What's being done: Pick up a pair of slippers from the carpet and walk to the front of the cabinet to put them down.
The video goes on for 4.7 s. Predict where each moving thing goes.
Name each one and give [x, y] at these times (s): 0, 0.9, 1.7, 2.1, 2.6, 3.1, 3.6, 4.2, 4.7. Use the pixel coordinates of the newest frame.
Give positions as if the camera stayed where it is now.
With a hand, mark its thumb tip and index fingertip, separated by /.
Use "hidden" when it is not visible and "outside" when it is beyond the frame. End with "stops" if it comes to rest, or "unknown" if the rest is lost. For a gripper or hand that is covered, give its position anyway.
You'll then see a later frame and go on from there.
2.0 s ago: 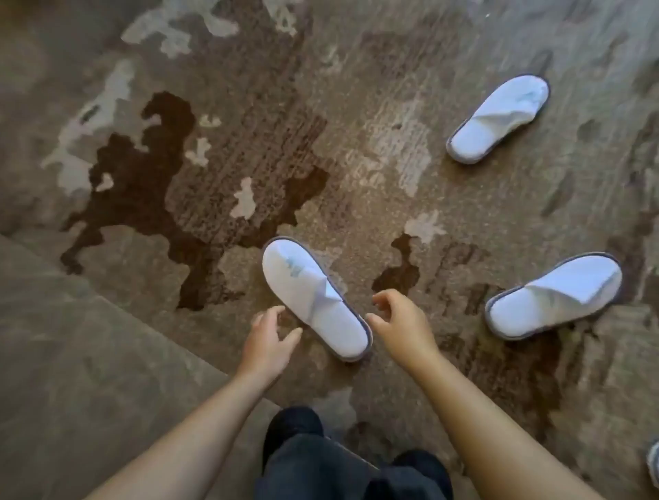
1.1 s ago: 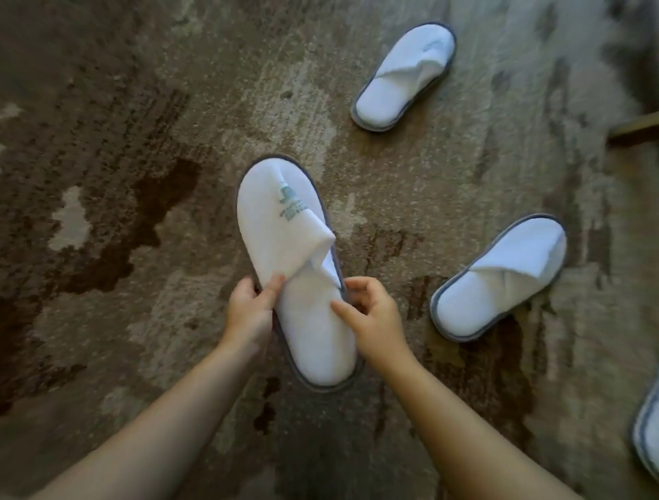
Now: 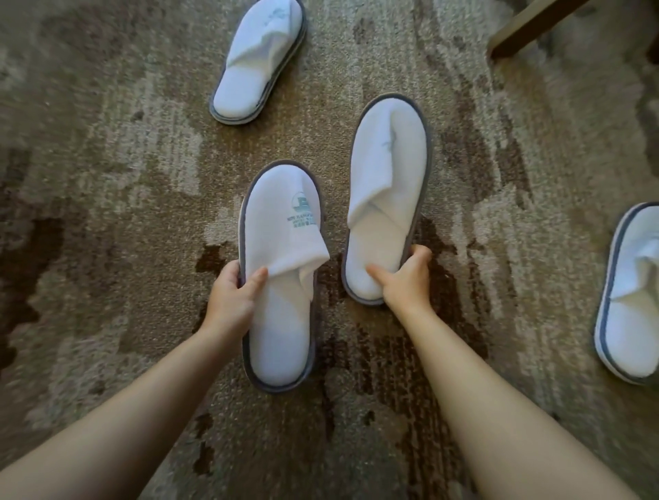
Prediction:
white slipper with gray trim: [386, 199] hidden hidden hidden hidden hidden hidden hidden outside

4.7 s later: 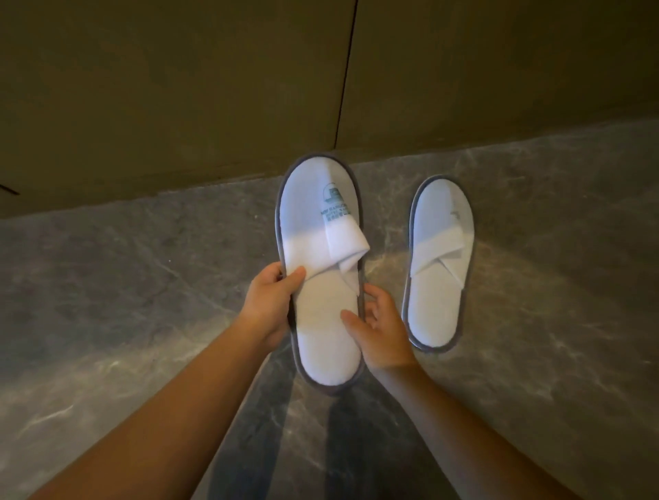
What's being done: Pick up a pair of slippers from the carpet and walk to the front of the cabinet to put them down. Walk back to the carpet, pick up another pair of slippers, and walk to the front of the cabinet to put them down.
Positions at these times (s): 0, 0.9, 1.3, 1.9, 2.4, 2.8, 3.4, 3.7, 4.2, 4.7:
white slipper with gray trim: [322, 271] [286, 264] [283, 265] [287, 261] [287, 261] [287, 261] [279, 287] [279, 287] [279, 287] hidden
white slipper with gray trim: [439, 263] [439, 263] [439, 263] [397, 255] [376, 246] [372, 247] [393, 330] [393, 330] [393, 330] hidden
left hand: [303, 266]/[306, 265] [262, 343]/[235, 284] [298, 322]/[270, 268] [327, 329]/[308, 272] stops
right hand: [335, 307]/[356, 282] [276, 352]/[299, 285] [324, 320]/[355, 275] [383, 331]/[415, 283] [366, 316]/[391, 269] [362, 317]/[388, 269] unknown

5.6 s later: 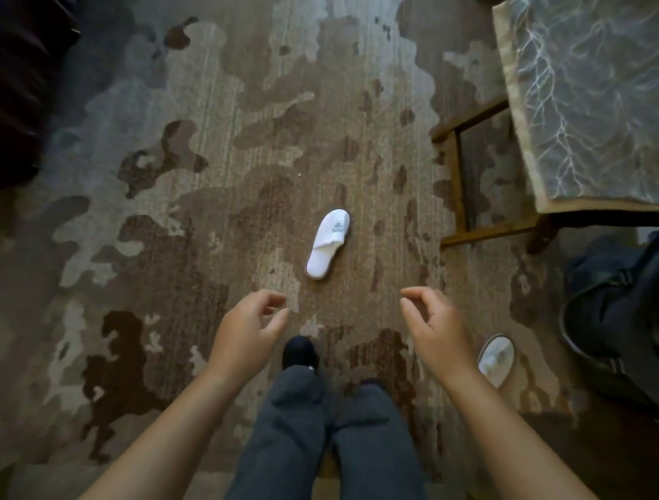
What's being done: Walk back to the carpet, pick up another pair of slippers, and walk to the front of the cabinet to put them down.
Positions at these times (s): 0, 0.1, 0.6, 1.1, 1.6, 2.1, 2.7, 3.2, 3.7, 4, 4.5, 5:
white slipper with gray trim: [327, 243] [327, 243] [327, 243] [331, 242] [389, 274] [456, 329] [458, 342] [488, 344] outside outside hidden hidden
white slipper with gray trim: [494, 363] [494, 363] [494, 363] [494, 363] [494, 363] [494, 363] [487, 374] [521, 380] outside outside hidden hidden
left hand: [286, 308]/[288, 298] [305, 274]/[304, 269] [322, 268]/[306, 253] [325, 268]/[309, 259] [373, 283]/[370, 274] [441, 328]/[438, 323] [443, 343]/[442, 336] [471, 345]/[468, 338] outside outside unknown
right hand: [401, 299]/[394, 291] [388, 275]/[384, 270] [349, 276]/[357, 261] [350, 284]/[356, 266] [396, 310]/[407, 301] [459, 378]/[478, 383] [460, 383]/[484, 403] [499, 396]/[510, 407] outside outside unknown

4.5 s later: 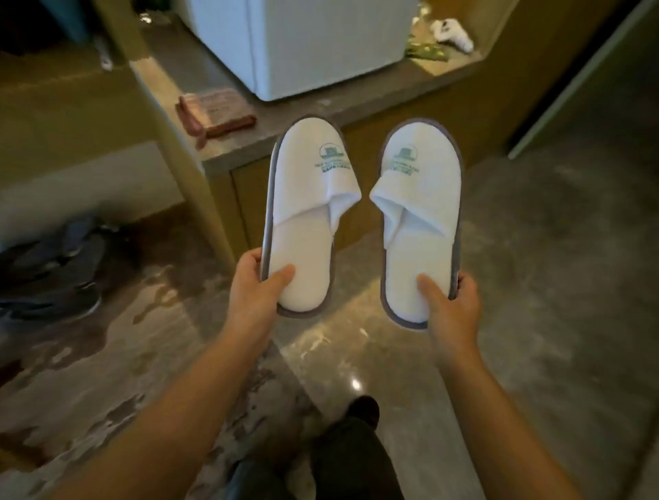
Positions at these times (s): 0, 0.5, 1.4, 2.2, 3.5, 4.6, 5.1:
white slipper with gray trim: [309, 214] [644, 200] [636, 115] [530, 146] [470, 202] [444, 219] [442, 220]
white slipper with gray trim: [419, 223] outside outside [552, 151] [475, 201] stops
left hand: [289, 260]/[273, 248] [602, 227]/[598, 217] [628, 127]/[621, 125] [539, 152]/[532, 154] [474, 212]/[470, 209] [444, 240]/[431, 232] [444, 240]/[432, 232]
right hand: [420, 271]/[439, 266] outside outside [570, 149]/[569, 151] [475, 208]/[473, 204] [451, 237]/[449, 220] [448, 238]/[448, 221]

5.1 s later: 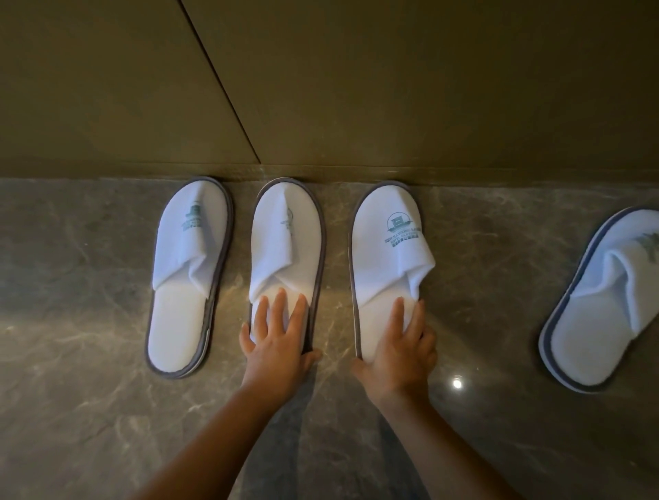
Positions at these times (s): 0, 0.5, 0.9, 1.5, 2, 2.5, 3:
white slipper with gray trim: [608, 299] [608, 299] [608, 299] [608, 288] [510, 284] [484, 283] [488, 282]
left hand: [320, 345]/[300, 289] [324, 345]/[300, 287] [428, 347]/[412, 278] [441, 353]/[421, 281] [422, 357]/[400, 292] stops
right hand: [345, 351]/[398, 294] [345, 346]/[398, 292] [483, 349]/[543, 316] [526, 341]/[611, 327] [483, 360]/[541, 317] [450, 362]/[507, 317] [448, 355]/[509, 315]

